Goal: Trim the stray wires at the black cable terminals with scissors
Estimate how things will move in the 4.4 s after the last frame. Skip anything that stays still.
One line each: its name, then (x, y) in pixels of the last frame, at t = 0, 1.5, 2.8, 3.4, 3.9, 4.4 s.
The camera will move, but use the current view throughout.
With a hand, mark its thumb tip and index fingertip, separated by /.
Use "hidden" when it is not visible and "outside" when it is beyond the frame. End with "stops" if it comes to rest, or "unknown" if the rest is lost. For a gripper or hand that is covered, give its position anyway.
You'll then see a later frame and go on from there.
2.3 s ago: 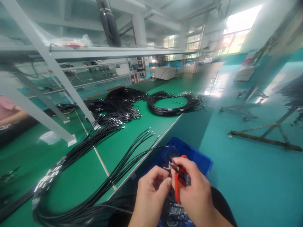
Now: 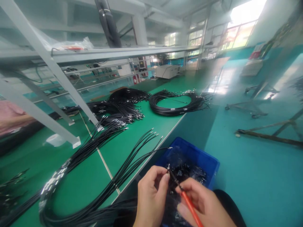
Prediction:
red-handled scissors: (185, 196) (181, 181) (188, 189) (190, 198) (192, 177) (194, 179)
black cable with metal terminal: (169, 171) (174, 176) (168, 178) (166, 175) (172, 178) (175, 180)
left hand: (168, 175)/(171, 178) (173, 182)/(177, 189) (167, 180)/(170, 187) (166, 178)/(167, 183) (172, 182)/(170, 189) (173, 183)/(175, 192)
right hand: (175, 202)/(179, 190) (181, 181)/(174, 172) (184, 203)/(176, 195) (186, 218)/(182, 201) (175, 178)/(182, 165) (177, 173)/(183, 166)

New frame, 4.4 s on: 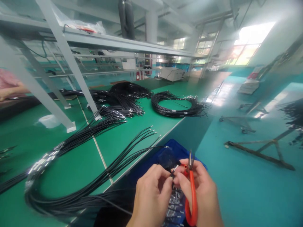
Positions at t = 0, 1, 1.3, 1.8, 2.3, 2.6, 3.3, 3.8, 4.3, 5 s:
red-handled scissors: (191, 177) (181, 186) (180, 184) (195, 179) (205, 172) (205, 168) (205, 165) (207, 172) (205, 173) (189, 176)
black cable with metal terminal: (172, 175) (162, 171) (163, 172) (164, 170) (174, 182) hidden hidden hidden hidden hidden
black cable with metal terminal: hidden hidden hidden hidden hidden hidden (130, 142) (186, 171) (184, 178) (176, 176)
left hand: (170, 178)/(172, 187) (162, 173)/(160, 178) (161, 174)/(160, 179) (165, 174)/(162, 178) (175, 188)/(177, 190) (136, 168)/(138, 166) (131, 151)/(133, 143) (183, 175)/(187, 173) (180, 182)/(183, 187) (178, 176)/(175, 183)
right hand: (175, 169)/(182, 163) (189, 200)/(173, 192) (185, 191)/(172, 188) (187, 186)/(180, 181) (206, 180)/(201, 168) (200, 175)/(196, 163) (193, 166)/(193, 157) (191, 169)/(194, 160) (192, 169)/(195, 160) (175, 175)/(178, 166)

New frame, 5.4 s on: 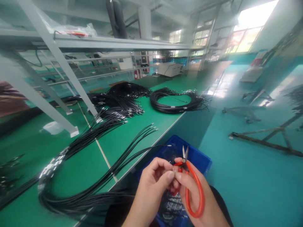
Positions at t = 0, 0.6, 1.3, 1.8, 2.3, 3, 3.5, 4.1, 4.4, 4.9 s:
red-handled scissors: (188, 169) (189, 167) (190, 172) (181, 178) (175, 185) (180, 180) (177, 183) (192, 170) (192, 169) (188, 171)
black cable with metal terminal: (174, 170) (168, 169) (168, 171) (167, 170) (164, 166) (163, 165) (165, 167) (173, 169) (175, 171) (173, 170)
left hand: (175, 171)/(172, 174) (165, 174)/(170, 171) (171, 176)/(168, 179) (168, 173)/(167, 177) (164, 170)/(165, 170) (164, 169)/(164, 170) (165, 169)/(167, 174) (169, 172)/(172, 175) (171, 174)/(174, 180) (170, 172)/(171, 180)
right hand: (177, 169)/(176, 162) (177, 165)/(177, 158) (177, 167)/(182, 158) (175, 173)/(177, 163) (163, 192)/(163, 185) (169, 184)/(169, 183) (168, 187)/(167, 187) (180, 171)/(183, 162) (178, 164)/(181, 160) (176, 166)/(181, 160)

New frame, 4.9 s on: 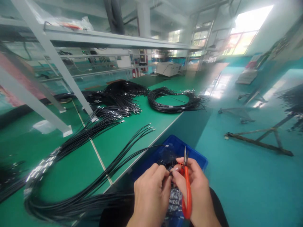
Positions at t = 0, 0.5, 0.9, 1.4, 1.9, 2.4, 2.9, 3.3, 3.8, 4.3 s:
red-handled scissors: (186, 173) (186, 176) (180, 187) (179, 184) (182, 167) (179, 168) (182, 167) (179, 173) (178, 180) (172, 186)
black cable with metal terminal: (170, 172) (166, 170) (163, 170) (163, 170) (166, 175) (164, 177) (161, 171) (165, 174) (156, 167) (154, 171)
left hand: (167, 174)/(168, 183) (165, 173)/(164, 179) (164, 173)/(162, 176) (163, 171)/(162, 176) (167, 178)/(165, 183) (165, 178)/(166, 186) (161, 172)/(162, 180) (166, 174)/(164, 183) (156, 171)/(158, 178) (152, 172)/(154, 179)
right hand: (173, 168)/(179, 162) (173, 182)/(174, 167) (182, 202)/(170, 192) (175, 193)/(168, 189) (170, 168)/(174, 156) (169, 170)/(169, 160) (170, 167)/(173, 156) (166, 167)/(171, 159) (164, 180)/(168, 164) (172, 192)/(163, 195)

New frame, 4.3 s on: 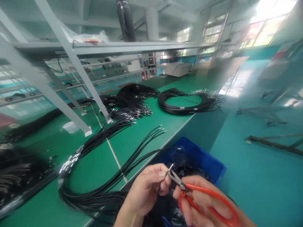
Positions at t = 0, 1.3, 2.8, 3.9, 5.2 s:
red-handled scissors: (187, 189) (185, 186) (212, 165) (218, 172) hidden
black cable with metal terminal: hidden hidden (139, 152) (193, 179) (180, 177)
left hand: (167, 173)/(168, 180) (166, 173)/(168, 179) (141, 160)/(143, 160) (193, 181)/(194, 187) (183, 178)/(179, 180)
right hand: (188, 195)/(178, 197) (186, 187)/(176, 192) (204, 166)/(201, 157) (202, 168)/(206, 158) unknown

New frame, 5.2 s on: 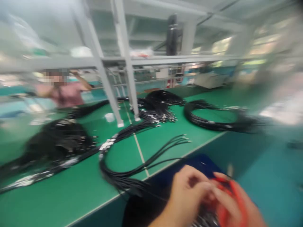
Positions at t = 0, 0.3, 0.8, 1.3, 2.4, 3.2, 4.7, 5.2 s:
red-handled scissors: hidden (231, 187) (226, 184) (226, 186) (211, 201) (219, 198) (233, 193) (234, 193)
black cable with metal terminal: (211, 184) (203, 178) (204, 180) (204, 182) (196, 170) (199, 173) (213, 187) (210, 185)
left hand: (215, 186)/(209, 187) (199, 178)/(203, 176) (204, 185)/(206, 188) (205, 184)/(203, 190) (197, 175)/(197, 175) (200, 177)/(200, 179) (210, 188)/(211, 197) (206, 186)/(207, 192)

